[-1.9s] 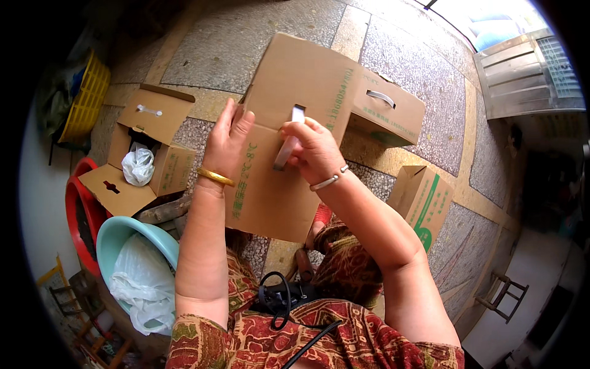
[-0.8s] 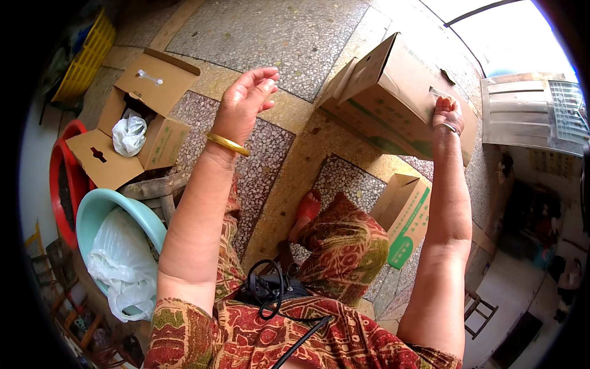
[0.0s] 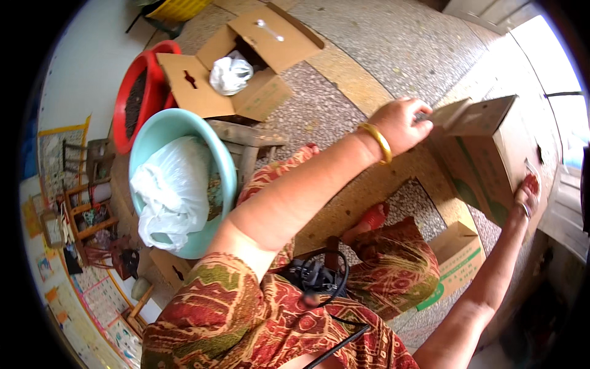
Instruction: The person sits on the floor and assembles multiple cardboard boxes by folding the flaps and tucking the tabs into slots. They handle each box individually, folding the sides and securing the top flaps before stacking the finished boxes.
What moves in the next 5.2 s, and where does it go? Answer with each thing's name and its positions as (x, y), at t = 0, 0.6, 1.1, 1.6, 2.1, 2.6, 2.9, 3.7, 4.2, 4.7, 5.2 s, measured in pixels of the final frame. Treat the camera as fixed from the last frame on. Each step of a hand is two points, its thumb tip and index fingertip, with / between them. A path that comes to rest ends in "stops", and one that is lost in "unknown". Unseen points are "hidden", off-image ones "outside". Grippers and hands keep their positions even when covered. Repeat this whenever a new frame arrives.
brown cardboard box with green print and white handle: (240, 70) (240, 70) (230, 73) (242, 70) (272, 66) (358, 106) (351, 122) (335, 143) (329, 143) (327, 149) (354, 140)
left hand: (426, 126)/(424, 112) (292, 66)/(281, 57) (182, 87)/(176, 87) (200, 78)/(201, 80) (225, 61)/(231, 61) (307, 114)/(311, 113) (312, 172)/(315, 167) (305, 213)/(306, 216) (304, 214)/(304, 221) (301, 198)/(300, 201) (316, 157)/(313, 153)
right hand: (535, 175)/(534, 171) (368, 196)/(366, 186) (356, 194)/(356, 186) (358, 192)/(358, 185) (370, 189)/(372, 182) (395, 187)/(396, 181) (391, 190)/(391, 185) (400, 154)/(403, 151) (392, 141)/(397, 141) (390, 162)/(395, 154) (389, 180)/(388, 175)

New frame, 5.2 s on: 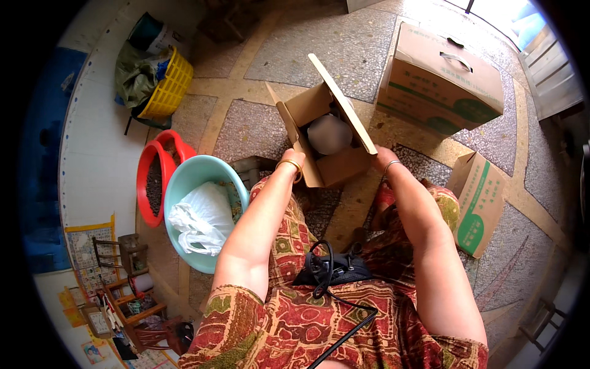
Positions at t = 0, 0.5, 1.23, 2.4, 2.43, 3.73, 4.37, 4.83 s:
brown cardboard box with green print and white handle: (327, 137) (318, 131) (312, 129) (323, 128) (325, 128) stops
left hand: (303, 156)/(301, 157) (288, 146)/(287, 141) (288, 145)/(282, 136) (311, 142)/(300, 127) (314, 143)/(302, 127) (334, 125)/(320, 106) (337, 128)/(326, 112) (336, 130)/(326, 113)
right hand: (371, 154)/(370, 151) (355, 118)/(356, 118) (306, 159)/(301, 139) (313, 162)/(308, 150) (313, 162)/(308, 150) (331, 149)/(331, 145) (333, 151)/(333, 147) (334, 151)/(335, 149)

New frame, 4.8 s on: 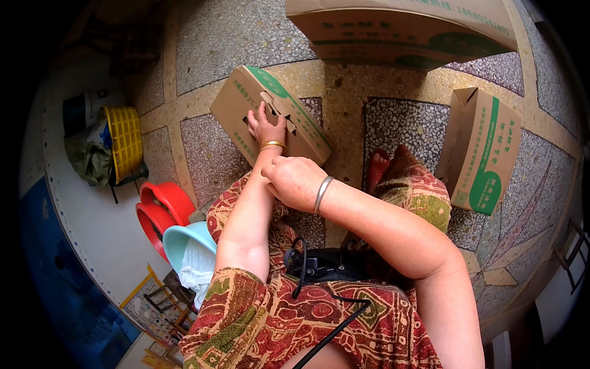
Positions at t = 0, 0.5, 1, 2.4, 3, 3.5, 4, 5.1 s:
brown cardboard box with green print and white handle: (271, 116) (273, 117) (273, 117) (266, 130) stops
left hand: (282, 117)/(262, 103) (293, 123)/(271, 101) (294, 123)/(266, 105) (274, 129)/(282, 111) (273, 128)/(280, 111) (273, 128)/(282, 112) (264, 126)/(269, 109) (271, 126)/(283, 109)
right hand: (273, 185)/(275, 177) (275, 186)/(279, 180) (276, 187)/(280, 181) (297, 116)/(283, 109) (292, 116)/(283, 113) (291, 113)/(288, 112) (284, 116)/(286, 115) (288, 113)/(282, 111)

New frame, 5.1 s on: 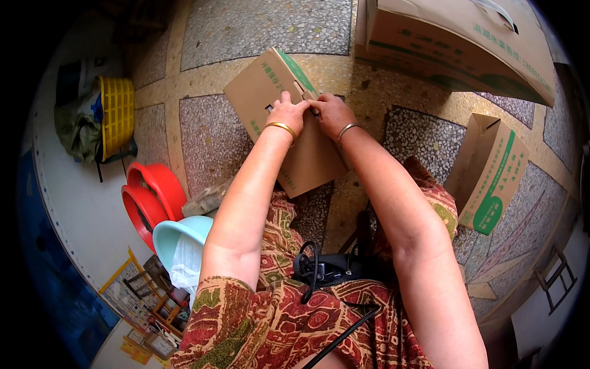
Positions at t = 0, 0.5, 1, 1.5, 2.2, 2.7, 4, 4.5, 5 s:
brown cardboard box with green print and white handle: (288, 122) (287, 123) (288, 126) (288, 127) (293, 128) (290, 127) (288, 113) (284, 105) (281, 91)
left hand: (294, 120)/(309, 104) (293, 121)/(309, 108) (296, 125)/(311, 114) (281, 111)/(280, 101) (265, 113)/(256, 120) (263, 115)/(258, 119) (282, 114)/(285, 119) (277, 110)/(269, 115) (269, 110)/(264, 107)
right hand: (316, 109)/(308, 106) (313, 109)/(307, 108) (314, 113)/(319, 102) (310, 113)/(318, 105) (315, 110)/(318, 107) (313, 107)/(316, 106) (284, 170)/(285, 165) (294, 159)/(295, 151) (306, 132)/(297, 110)

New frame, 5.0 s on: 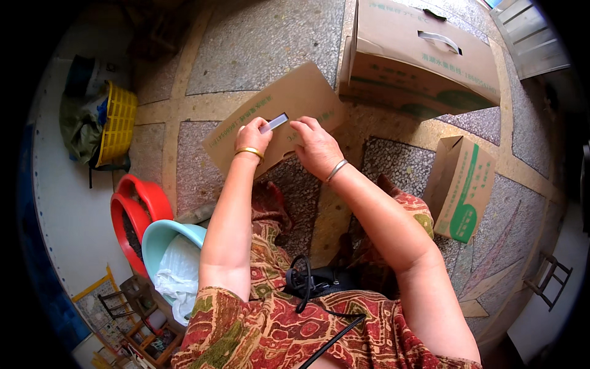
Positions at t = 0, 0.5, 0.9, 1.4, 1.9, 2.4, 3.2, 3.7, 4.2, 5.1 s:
brown cardboard box with green print and white handle: (275, 122) (303, 139) (302, 108) outside (439, 13) (447, 36) stops
brown cardboard box with green print and white handle: (460, 188) (460, 188) (460, 188) (460, 188) (460, 188) (460, 188) (452, 180) (447, 177) (424, 157) (412, 160)
left hand: (267, 132)/(263, 129) (285, 144)/(281, 136) (187, 215)/(168, 206) (244, 160)/(236, 145) (254, 160)/(253, 151) (265, 157)/(265, 152) (253, 164)/(253, 160) (247, 184)/(248, 179) (265, 181)/(266, 177) (261, 185)/(262, 182)
right hand: (299, 145)/(294, 127) (294, 140)/(297, 141) (286, 92)/(301, 78) unknown

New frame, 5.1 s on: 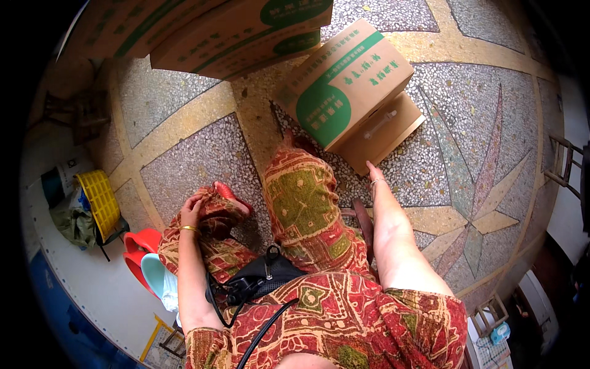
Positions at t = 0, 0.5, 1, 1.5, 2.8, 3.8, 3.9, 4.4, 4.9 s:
brown cardboard box with green print and white handle: (348, 94) (352, 89) (379, 75) (386, 74) (229, 123) (237, 133) (240, 139) (235, 143) (228, 145)
left hand: (199, 199)/(200, 195) (205, 194)/(206, 191) (214, 187)/(215, 184) (220, 186)/(220, 180) (202, 183)/(181, 173) (207, 155)/(204, 143) (199, 148)/(197, 137) (196, 167)/(193, 164) (201, 192)/(202, 189)
right hand: (366, 159)/(370, 162) (377, 157)/(376, 158) (440, 135)/(439, 134) (457, 124)/(454, 118) (235, 99)/(233, 86) (233, 101)/(226, 89) (235, 125)/(224, 115) (228, 138)/(224, 118) (253, 159)/(234, 143)

